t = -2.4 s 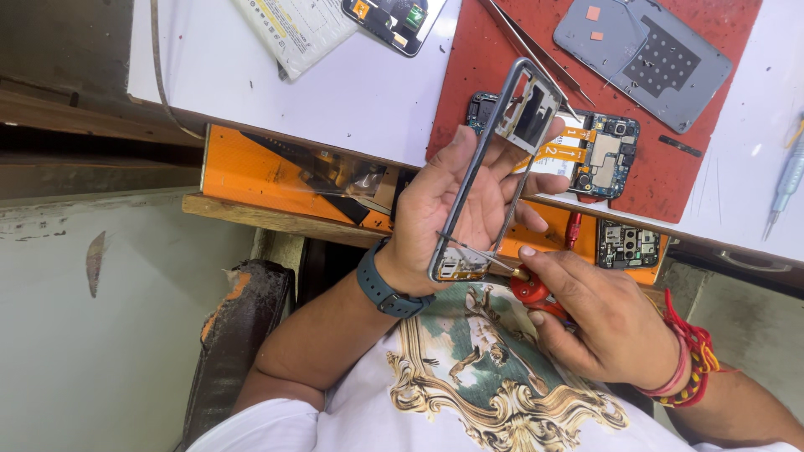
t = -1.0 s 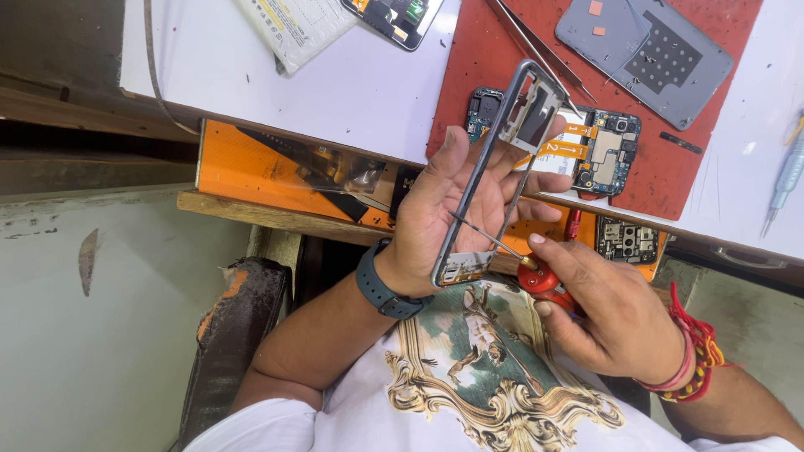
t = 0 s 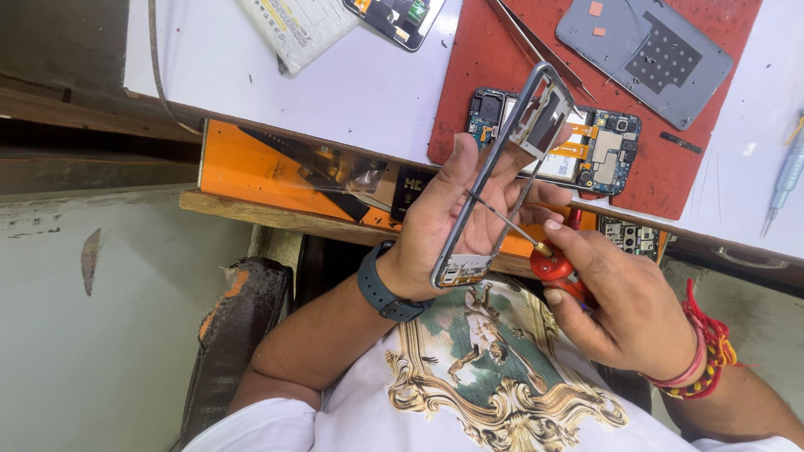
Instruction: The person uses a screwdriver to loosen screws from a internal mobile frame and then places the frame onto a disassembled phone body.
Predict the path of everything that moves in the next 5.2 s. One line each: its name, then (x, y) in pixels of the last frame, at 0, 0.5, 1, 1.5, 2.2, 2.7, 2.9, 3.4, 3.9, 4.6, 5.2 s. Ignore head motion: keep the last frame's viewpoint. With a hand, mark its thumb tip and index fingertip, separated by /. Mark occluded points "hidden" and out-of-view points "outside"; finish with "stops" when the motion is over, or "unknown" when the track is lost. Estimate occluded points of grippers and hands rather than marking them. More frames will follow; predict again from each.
left hand: (454, 139)/(546, 133) (449, 138)/(545, 149) (433, 140)/(539, 127) (440, 147)/(544, 135) (443, 146)/(543, 158) (448, 150)/(551, 161) (444, 148)/(553, 147) (449, 149)/(554, 144) (449, 151)/(556, 143) (466, 158)/(558, 150) (467, 159)/(560, 149)
right hand: (555, 294)/(553, 223) (556, 300)/(553, 227) (556, 312)/(544, 240) (557, 309)/(548, 238) (559, 296)/(555, 224) (561, 291)/(559, 219) (556, 303)/(547, 231) (558, 291)/(557, 226) (560, 288)/(562, 219) (561, 287)/(566, 217) (565, 284)/(568, 216)

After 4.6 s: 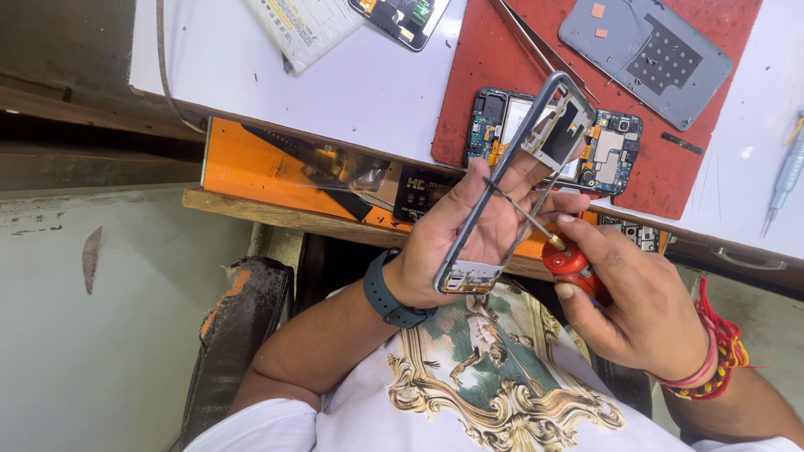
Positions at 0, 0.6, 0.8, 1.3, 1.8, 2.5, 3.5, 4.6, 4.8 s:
gray phone mid-frame: (515, 183) (515, 183) (516, 182) (521, 190) (523, 192) (504, 157) (420, 130) (358, 112) (387, 114)
red electric screwdriver: (572, 267) (574, 266) (574, 265) (576, 265) (581, 262) (571, 283) (519, 324) (542, 312) (538, 318)
left hand: (469, 159)/(561, 152) (471, 160)/(563, 150) (471, 158)/(560, 147) (474, 159)/(566, 160) (479, 166)/(566, 171) (441, 148)/(526, 124) (380, 157)/(413, 62) (300, 137)/(342, 59) (341, 134)/(381, 69)
right hand: (563, 288)/(569, 219) (567, 285)/(570, 217) (564, 283)/(572, 217) (567, 285)/(574, 216) (571, 280)/(580, 213) (566, 298)/(570, 235) (523, 341)/(507, 276) (546, 317)/(529, 270) (544, 329)/(530, 273)

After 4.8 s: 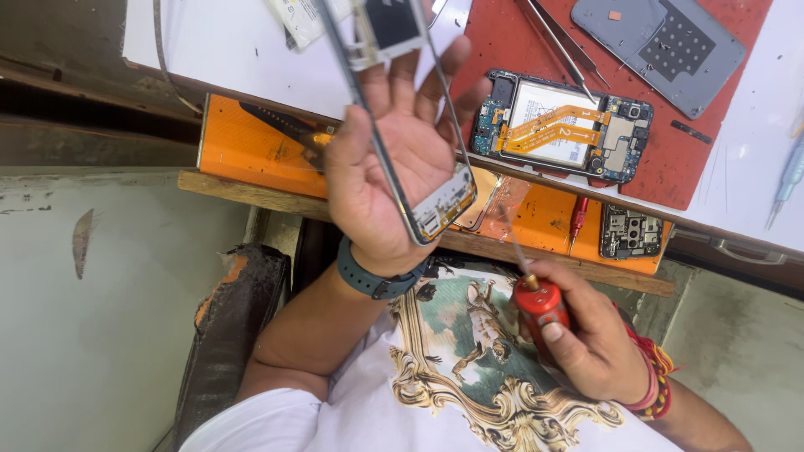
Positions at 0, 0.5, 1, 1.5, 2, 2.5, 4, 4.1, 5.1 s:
gray phone mid-frame: (397, 100) (478, 135) (495, 154) (505, 164) (505, 162) (503, 155) (508, 165) (509, 165) (453, 147)
red electric screwdriver: (543, 314) (525, 324) (523, 328) (522, 326) (523, 325) (521, 328) (525, 325) stops
left hand: (348, 120)/(391, 53) (443, 121)/(496, 115) (472, 135)/(525, 125) (484, 142)/(539, 129) (481, 141)/(537, 128) (477, 137)/(530, 121) (484, 146)/(543, 138) (484, 147)/(543, 139) (410, 162)/(469, 107)
right hand: (549, 325)/(536, 268) (528, 339)/(517, 280) (528, 345)/(514, 285) (527, 343)/(514, 280) (527, 345)/(514, 282) (526, 347)/(511, 286) (527, 342)/(514, 281) (528, 343)/(515, 281) (530, 339)/(520, 277)

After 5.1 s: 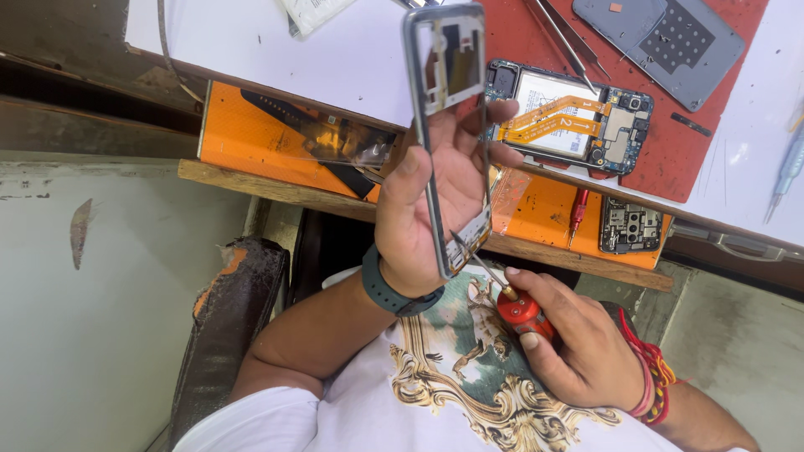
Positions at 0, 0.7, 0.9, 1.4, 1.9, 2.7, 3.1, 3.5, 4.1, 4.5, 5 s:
gray phone mid-frame: (452, 141) (414, 136) (419, 150) (386, 105) (419, 126) (392, 99) (383, 94) stops
red electric screwdriver: (526, 318) (522, 321) (525, 316) (536, 314) (556, 289) (569, 244) (531, 291) stops
left hand: (410, 156)/(468, 101) (390, 190)/(422, 85) (395, 213)/(429, 93) (315, 120)/(370, 48) (430, 184)/(425, 27) (407, 153)/(482, 82) (384, 151)/(473, 90) stops
right hand: (529, 335)/(519, 273) (525, 338)/(514, 278) (526, 332)/(517, 272) (536, 330)/(523, 277) (540, 304)/(551, 239) (563, 259)/(571, 190) (529, 304)/(526, 243) (523, 309)/(520, 245) stops

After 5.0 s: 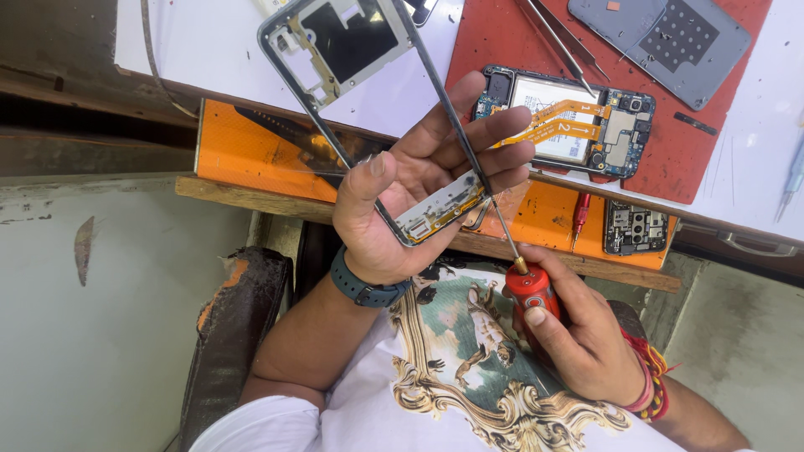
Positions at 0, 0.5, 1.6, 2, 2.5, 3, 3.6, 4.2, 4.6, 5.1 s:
gray phone mid-frame: (381, 105) (389, 109) (515, 75) (522, 76) stops
red electric screwdriver: (533, 294) (531, 291) (561, 291) (514, 287) (465, 302) (467, 301) (469, 333) (483, 276) (460, 298) (457, 299)
left hand: (379, 160)/(473, 93) (387, 163)/(481, 102) (489, 142)/(474, 90) (474, 167)/(504, 203) (376, 166)/(430, 200) (385, 152)/(434, 185) (367, 173)/(423, 194) (447, 160)/(494, 183) (375, 166)/(416, 207) (355, 152)/(399, 190)
right hand: (532, 312)/(523, 250) (528, 308)/(525, 245) (574, 300)/(564, 231) (517, 302)/(510, 230) (469, 328)/(471, 246) (460, 326)/(474, 245) (489, 361)/(438, 285) (472, 302)/(494, 226) (453, 326)/(466, 245) (442, 326)/(457, 242)

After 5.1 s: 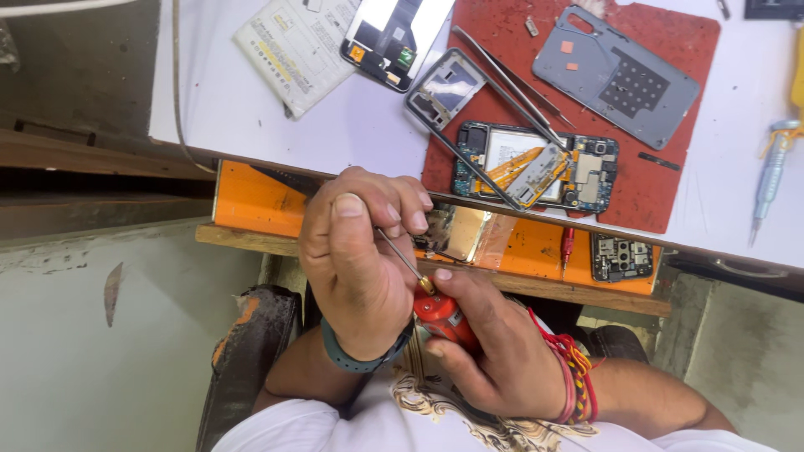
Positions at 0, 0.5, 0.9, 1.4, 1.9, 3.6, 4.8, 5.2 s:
red electric screwdriver: (445, 323) (469, 309) (442, 327) (425, 336) (411, 335) (364, 387) (446, 337) (425, 348)
metal tweezers: (513, 83) (513, 83) (513, 83) (519, 63) (688, 179) hidden hidden (540, 275)
left hand: (347, 200)/(385, 230) (414, 208)/(462, 205) (441, 229)/(468, 259) (458, 234)/(482, 267) (459, 235)/(482, 269) (472, 336)/(468, 366) (489, 239)/(519, 266) (496, 261)/(511, 305)
right hand: (433, 348)/(442, 272) (476, 324)/(469, 254) (568, 157)/(574, 144) (548, 84)/(545, 56) (688, 182)/(700, 170) (623, 324)/(613, 337) (531, 280)/(533, 251) (545, 289)/(543, 269)

